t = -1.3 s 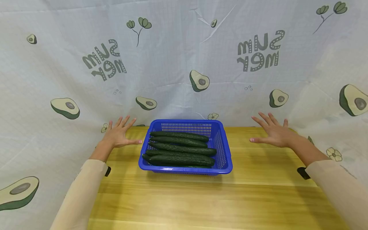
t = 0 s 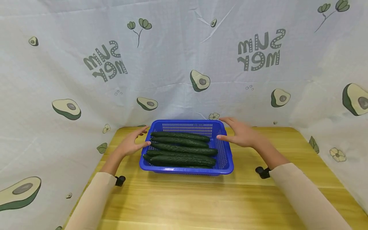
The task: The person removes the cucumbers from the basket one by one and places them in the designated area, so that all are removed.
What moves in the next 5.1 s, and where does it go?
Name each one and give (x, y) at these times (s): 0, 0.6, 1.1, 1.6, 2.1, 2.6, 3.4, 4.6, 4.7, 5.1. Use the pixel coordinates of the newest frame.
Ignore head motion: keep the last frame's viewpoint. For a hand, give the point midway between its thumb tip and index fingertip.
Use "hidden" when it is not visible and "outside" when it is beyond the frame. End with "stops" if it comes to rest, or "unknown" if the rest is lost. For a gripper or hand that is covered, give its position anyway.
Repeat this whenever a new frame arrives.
dark green cucumber: (180, 141) (180, 141) (180, 141) (180, 141) (180, 141) (179, 141) (179, 140) (181, 134) (182, 132) (195, 130)

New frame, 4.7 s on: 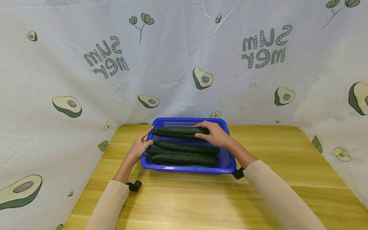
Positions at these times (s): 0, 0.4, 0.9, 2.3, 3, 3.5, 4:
dark green cucumber: (185, 131) (198, 129) (220, 128) (260, 138) (261, 140) (262, 143) (264, 143)
right hand: (201, 132) (214, 130) (239, 130) (279, 140) (276, 141) (274, 142) (262, 131)

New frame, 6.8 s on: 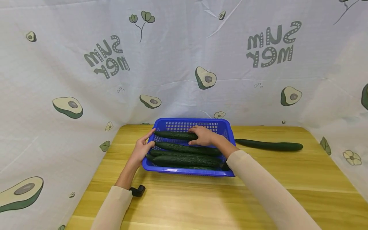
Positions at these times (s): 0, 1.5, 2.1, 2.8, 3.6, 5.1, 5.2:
dark green cucumber: (183, 135) (183, 126) (195, 123) (222, 129) (251, 134) (272, 151) (272, 151)
right hand: (195, 138) (199, 126) (215, 123) (242, 129) (271, 136) (285, 152) (285, 152)

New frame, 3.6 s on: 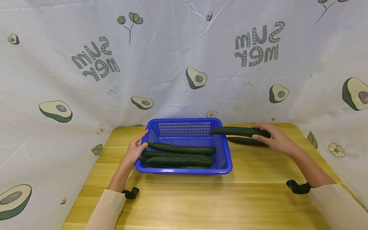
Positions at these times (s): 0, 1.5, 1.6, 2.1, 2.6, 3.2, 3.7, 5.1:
dark green cucumber: (241, 131) (262, 147) stops
right hand: (260, 133) (274, 147) (275, 147) (272, 145) (257, 135) (234, 129) (213, 132) (195, 147)

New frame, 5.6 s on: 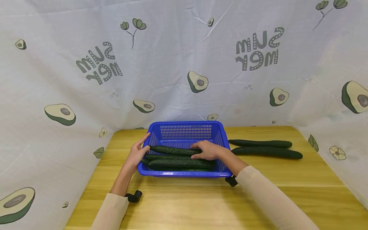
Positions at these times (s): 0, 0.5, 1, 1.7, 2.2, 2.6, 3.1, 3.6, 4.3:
dark green cucumber: (183, 151) (182, 151) (182, 146) (180, 138) (190, 134) (209, 135) (232, 135) (252, 140) (269, 146)
right hand: (197, 154) (197, 153) (197, 148) (199, 138) (212, 134) (229, 134) (252, 135) (272, 140) (293, 149)

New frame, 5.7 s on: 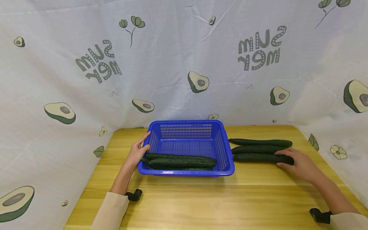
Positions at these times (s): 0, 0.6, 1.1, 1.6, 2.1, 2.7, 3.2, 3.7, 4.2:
right hand: (285, 161) (282, 158) (263, 147) (236, 145) (214, 147) (195, 155) (193, 162) (193, 165) (193, 162)

